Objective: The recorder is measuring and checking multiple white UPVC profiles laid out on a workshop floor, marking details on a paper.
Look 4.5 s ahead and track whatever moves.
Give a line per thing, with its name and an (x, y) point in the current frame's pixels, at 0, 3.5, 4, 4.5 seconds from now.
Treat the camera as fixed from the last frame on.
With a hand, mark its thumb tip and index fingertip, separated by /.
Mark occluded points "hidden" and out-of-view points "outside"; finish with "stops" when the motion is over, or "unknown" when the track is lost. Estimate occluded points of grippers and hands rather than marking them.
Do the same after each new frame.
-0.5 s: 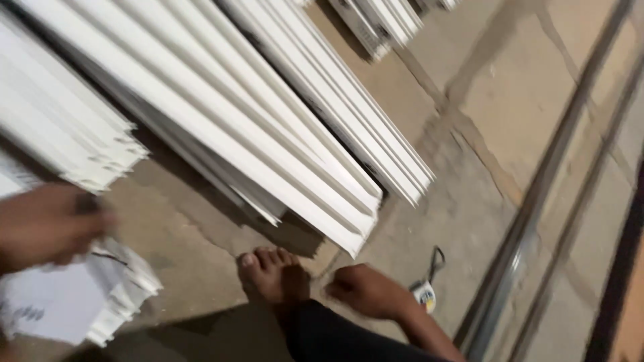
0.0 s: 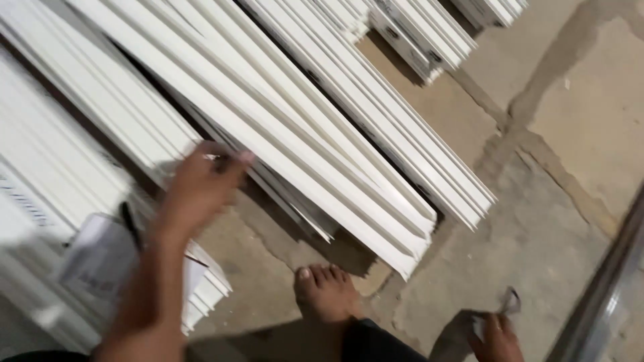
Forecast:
tape measure: (485, 326) (200, 84) (328, 217) (304, 216)
long white UPVC profile: (264, 141) (184, 92) (245, 166) (270, 184)
left hand: (250, 161)/(222, 162) (143, 44)/(171, 76) (190, 102)/(182, 115) unknown

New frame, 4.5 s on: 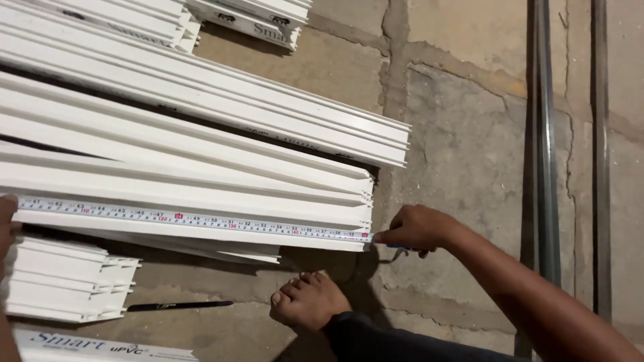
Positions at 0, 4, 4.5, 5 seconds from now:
long white UPVC profile: (171, 206) (110, 87) (194, 126) (206, 127)

